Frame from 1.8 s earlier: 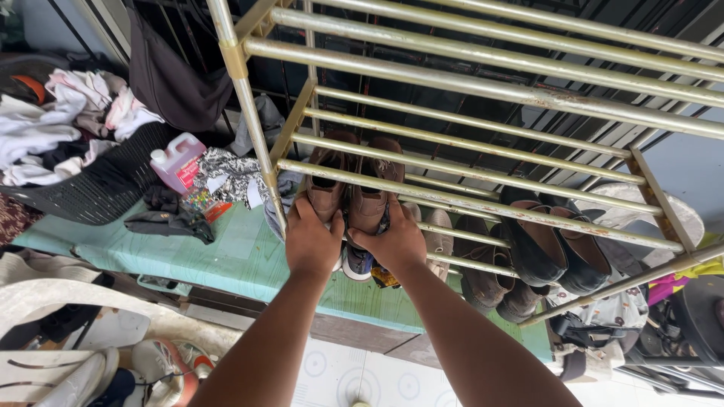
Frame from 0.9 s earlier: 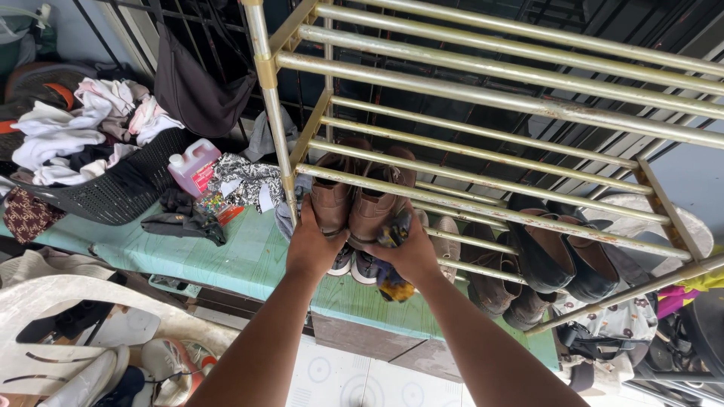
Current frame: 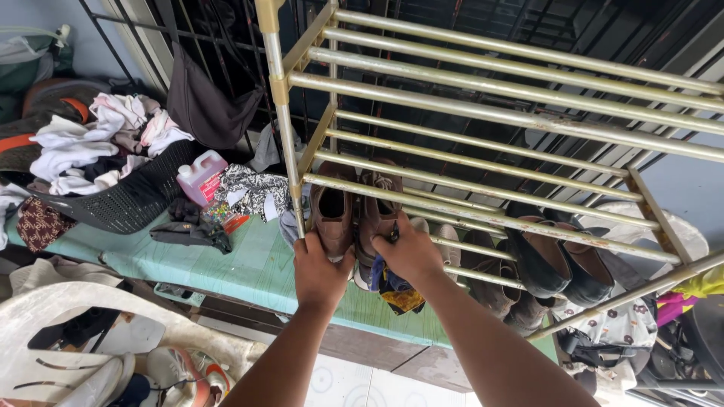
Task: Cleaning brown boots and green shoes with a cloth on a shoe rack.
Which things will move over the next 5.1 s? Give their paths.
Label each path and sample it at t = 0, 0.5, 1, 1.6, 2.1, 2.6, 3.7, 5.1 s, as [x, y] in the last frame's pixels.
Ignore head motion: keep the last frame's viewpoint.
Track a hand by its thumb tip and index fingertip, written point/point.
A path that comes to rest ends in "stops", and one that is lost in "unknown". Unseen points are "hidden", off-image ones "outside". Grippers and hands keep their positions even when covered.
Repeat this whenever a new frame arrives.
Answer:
brown leather boot: [333, 211] [332, 209] [336, 206] [343, 211] [321, 195] stops
brown leather boot: [380, 207] [379, 212] [381, 213] [390, 224] [359, 221] stops
blue and yellow cloth: [395, 287] [387, 299] [386, 298] [396, 313] [380, 293] [275, 320] outside outside
left hand: [351, 254]/[318, 239] [347, 250]/[315, 226] [350, 241]/[312, 210] [344, 253]/[309, 223] [251, 256]/[256, 238] outside outside outside
right hand: [373, 240]/[402, 210] [368, 247]/[393, 222] [368, 244]/[388, 227] [377, 266]/[415, 232] [390, 268]/[390, 257] [286, 309]/[276, 298] outside outside

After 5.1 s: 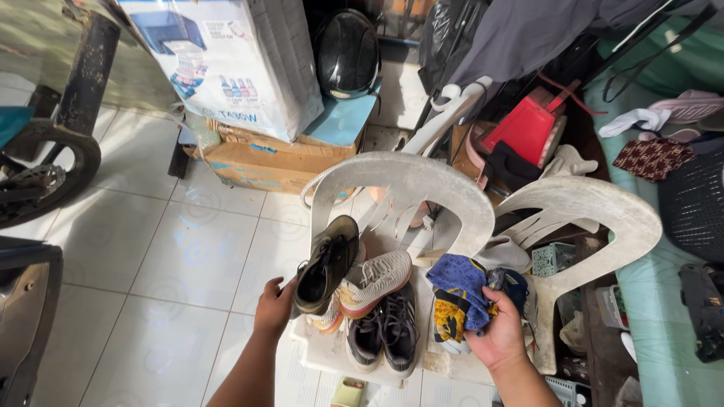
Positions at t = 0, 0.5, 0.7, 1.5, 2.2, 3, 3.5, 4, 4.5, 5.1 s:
blue and yellow cloth: [460, 294] [435, 290] [436, 294] outside outside hidden hidden hidden hidden hidden
olive green lace-up shoe: [327, 263] [337, 262] [331, 271] [628, 264] outside hidden hidden hidden hidden hidden
left hand: [290, 287]/[278, 283] [323, 293]/[306, 283] [311, 305]/[304, 290] [517, 255]/[552, 226] outside unknown
right hand: [487, 288]/[472, 279] [458, 281]/[446, 274] [460, 285]/[446, 278] outside unknown

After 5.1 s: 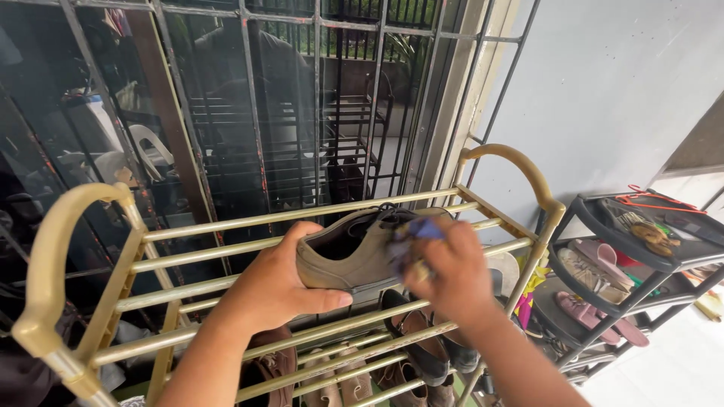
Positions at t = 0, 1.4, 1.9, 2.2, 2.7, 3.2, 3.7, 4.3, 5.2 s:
blue and yellow cloth: [415, 249] [389, 270] [396, 257] [433, 284] [443, 256] [475, 234] [354, 300] [503, 247] [432, 284]
olive green lace-up shoe: [368, 249] [368, 248] [361, 222] [371, 232] [356, 238] [376, 252] [388, 243] [389, 255] [389, 245]
left hand: [346, 305]/[324, 230] [329, 278]/[341, 256] [370, 259]/[376, 248] [370, 254]/[370, 248] [403, 266]/[400, 215] [341, 302]/[347, 208] [336, 315]/[335, 224] [349, 311]/[344, 237] [345, 304]/[341, 258]
right hand: [406, 266]/[420, 246] [375, 305]/[392, 273] [395, 297]/[386, 262] [425, 311]/[424, 288] [430, 282]/[440, 251] [471, 246]/[481, 219] [359, 336]/[362, 289] [494, 260]/[535, 236] [420, 303]/[434, 274]

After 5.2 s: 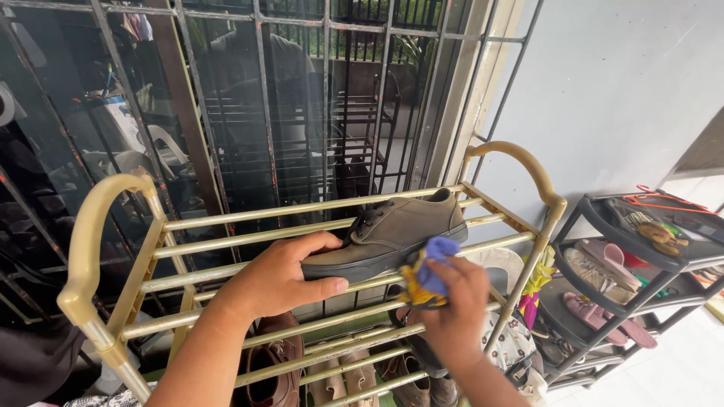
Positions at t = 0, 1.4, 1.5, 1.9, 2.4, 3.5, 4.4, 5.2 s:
blue and yellow cloth: [429, 274] [358, 260] [363, 257] [481, 196] [459, 181] [456, 198] [461, 190] [481, 184]
olive green lace-up shoe: [388, 235] [405, 225] [400, 226] [392, 243] [400, 225] [382, 228] [390, 231] [390, 227]
left hand: [344, 289]/[341, 247] [331, 295]/[340, 250] [334, 292]/[339, 250] [341, 293]/[341, 249] [378, 272]/[337, 209] [359, 265]/[320, 210] [362, 267]/[327, 214] [361, 264]/[326, 221]
right hand: [418, 292]/[431, 264] [353, 286]/[362, 241] [367, 277]/[370, 241] [493, 197]/[499, 171] [485, 167]/[460, 156] [457, 194]/[456, 176] [463, 179]/[453, 171] [484, 198]/[496, 174]

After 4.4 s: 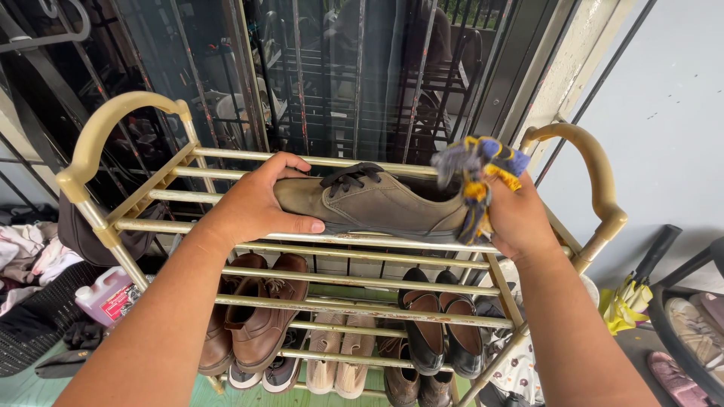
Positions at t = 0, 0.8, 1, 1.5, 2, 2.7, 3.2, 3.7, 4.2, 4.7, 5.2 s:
blue and yellow cloth: [477, 179] [498, 174] [510, 205] [484, 194] [496, 189] [454, 197] [429, 187] [378, 242] [367, 263] [378, 288] [394, 255]
olive green lace-up shoe: [369, 203] [370, 200] [369, 199] [368, 197] [386, 200] [386, 204] [381, 206] [386, 191] stops
left hand: [319, 232]/[307, 170] [318, 230]/[304, 176] [318, 229]/[303, 176] [319, 228]/[303, 177] [338, 247]/[339, 169] [351, 244]/[349, 201] [353, 215]/[354, 193] [344, 209]/[345, 199] stops
right hand: [479, 164]/[477, 153] [497, 192]/[522, 164] [520, 213]/[552, 174] [471, 211]/[490, 170] [472, 204]/[516, 170] [447, 228]/[478, 175] [433, 217]/[440, 163] [398, 279]/[369, 241] [371, 301]/[360, 258] [384, 325]/[370, 281] [396, 298]/[389, 252]

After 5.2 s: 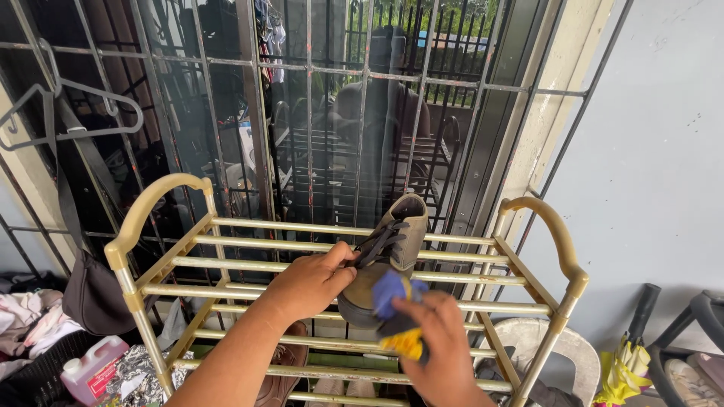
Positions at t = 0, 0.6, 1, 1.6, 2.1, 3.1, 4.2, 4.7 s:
blue and yellow cloth: [399, 314] [378, 281] [445, 261] [436, 250] [439, 254] [508, 254] [416, 281] [455, 256]
olive green lace-up shoe: [386, 256] [389, 241] [381, 264] [392, 265] [392, 267] [378, 278] [372, 262] [387, 270]
left hand: [352, 271]/[350, 261] [347, 273]/[346, 264] [352, 276]/[346, 264] [380, 302]/[365, 262] [344, 244]/[362, 219] [325, 289]/[315, 237] [362, 276]/[334, 237] [354, 307]/[352, 242]
right hand: [402, 357]/[395, 311] [390, 309]/[378, 265] [439, 254]/[441, 240] [445, 258]/[434, 226] [444, 254]/[440, 236] [534, 245]/[525, 232] [411, 313]/[419, 260] [464, 275]/[466, 243]

